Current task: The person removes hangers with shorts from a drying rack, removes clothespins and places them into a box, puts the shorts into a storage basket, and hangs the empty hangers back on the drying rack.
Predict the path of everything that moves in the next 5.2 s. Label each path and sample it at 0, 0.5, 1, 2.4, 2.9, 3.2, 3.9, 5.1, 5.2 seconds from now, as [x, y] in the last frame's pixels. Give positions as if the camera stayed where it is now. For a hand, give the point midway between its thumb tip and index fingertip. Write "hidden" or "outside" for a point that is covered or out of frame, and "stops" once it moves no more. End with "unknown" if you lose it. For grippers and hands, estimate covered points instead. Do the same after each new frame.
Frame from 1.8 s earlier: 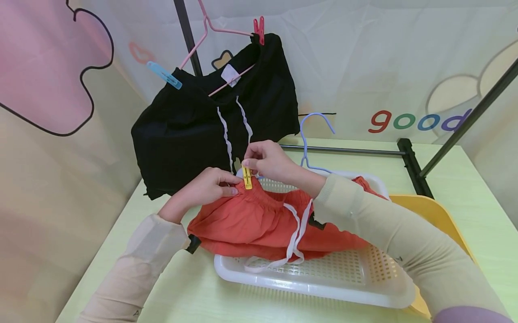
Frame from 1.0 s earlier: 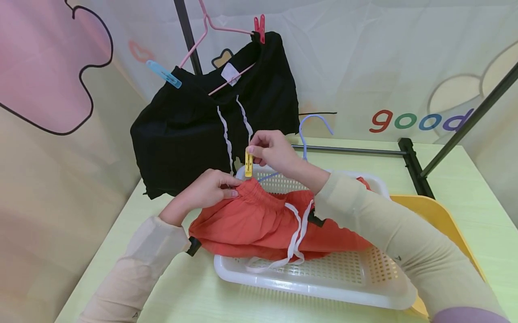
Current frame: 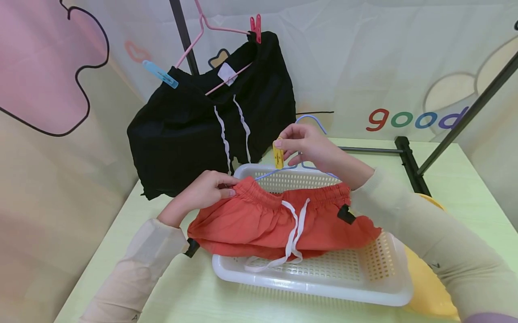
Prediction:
yellow clothespin: [278, 157] [300, 162] [323, 162] [376, 170] [386, 179] [389, 188] [397, 199] [410, 219] [410, 221]
right hand: [279, 144] [298, 149] [318, 150] [368, 157] [377, 167] [379, 175] [386, 186] [392, 206] [392, 208]

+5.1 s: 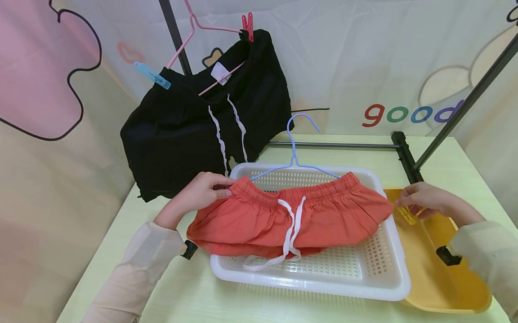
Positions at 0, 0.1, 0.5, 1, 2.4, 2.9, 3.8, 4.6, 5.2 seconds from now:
yellow clothespin: [406, 214] [407, 216] [407, 221] [408, 226] [408, 227] [408, 228] [403, 222] stops
right hand: [389, 202] [389, 203] [389, 209] [389, 214] [388, 215] [389, 215] [385, 179] [366, 172] [349, 176]

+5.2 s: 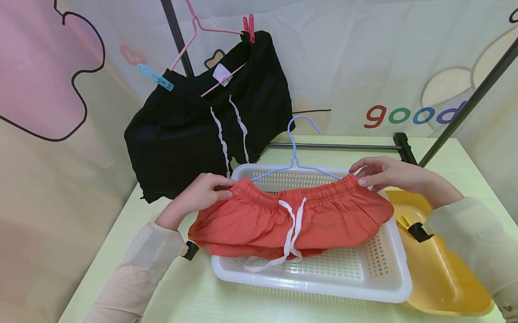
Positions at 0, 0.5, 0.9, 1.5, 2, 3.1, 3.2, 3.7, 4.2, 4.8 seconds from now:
blue wire hanger: [295, 165] [295, 166] [295, 166] [295, 166] [295, 167] [292, 169] [292, 169] [291, 168] [289, 167] [282, 165]
left hand: [241, 189] [241, 188] [240, 189] [244, 186] [253, 183] [270, 176] [271, 175] [272, 173] [269, 172] [262, 168]
right hand: [350, 178] [346, 182] [347, 186] [349, 188] [349, 188] [346, 189] [346, 190] [344, 187] [349, 188] [360, 193]

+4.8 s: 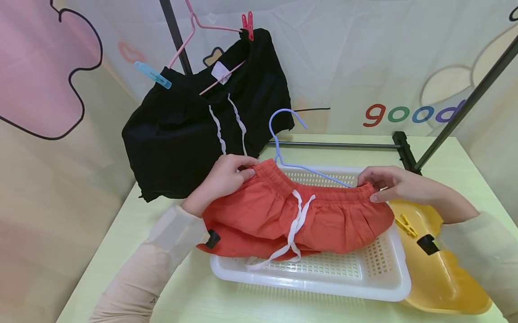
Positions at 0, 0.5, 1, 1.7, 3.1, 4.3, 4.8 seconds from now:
red shorts with white drawstring: [294, 216] [293, 215] [293, 215] [290, 216] [286, 222] stops
blue wire hanger: [281, 164] [276, 162] [274, 161] [271, 158] [283, 168] [285, 169] [287, 170]
right hand: [359, 192] [365, 191] [365, 193] [360, 198] [336, 176] [311, 176] [312, 177]

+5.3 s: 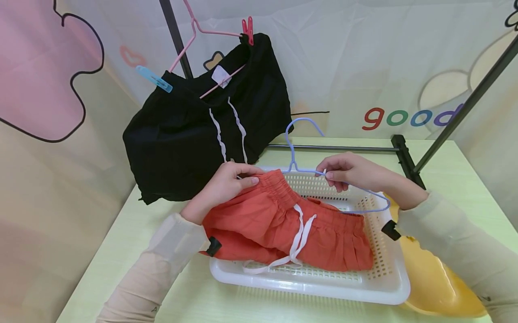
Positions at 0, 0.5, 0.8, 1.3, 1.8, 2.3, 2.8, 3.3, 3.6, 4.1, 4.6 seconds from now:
red shorts with white drawstring: [286, 226] [286, 228] [286, 228] [285, 228] [284, 229] [283, 229] [282, 230] [280, 231] [280, 233] stops
blue wire hanger: [295, 171] [309, 169] [322, 167] [338, 164] [354, 159] [371, 154] [386, 148] [384, 139] [375, 134] [359, 129] [347, 112]
left hand: [264, 176] [263, 178] [264, 178] [262, 179] [260, 179] [258, 180] [254, 182] [255, 186] [252, 191] [236, 190] [209, 183]
right hand: [321, 177] [335, 173] [345, 170] [360, 167] [375, 162] [393, 158] [408, 152] [404, 146] [395, 142] [380, 135] [368, 118]

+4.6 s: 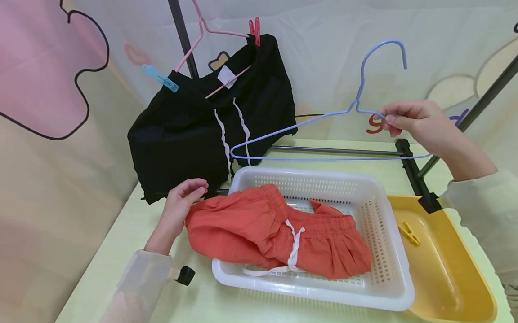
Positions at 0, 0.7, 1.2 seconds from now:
blue wire hanger: [354, 115] [333, 73] [326, 29]
left hand: [212, 184] [201, 195] unknown
right hand: [375, 122] [354, 80] [347, 44]

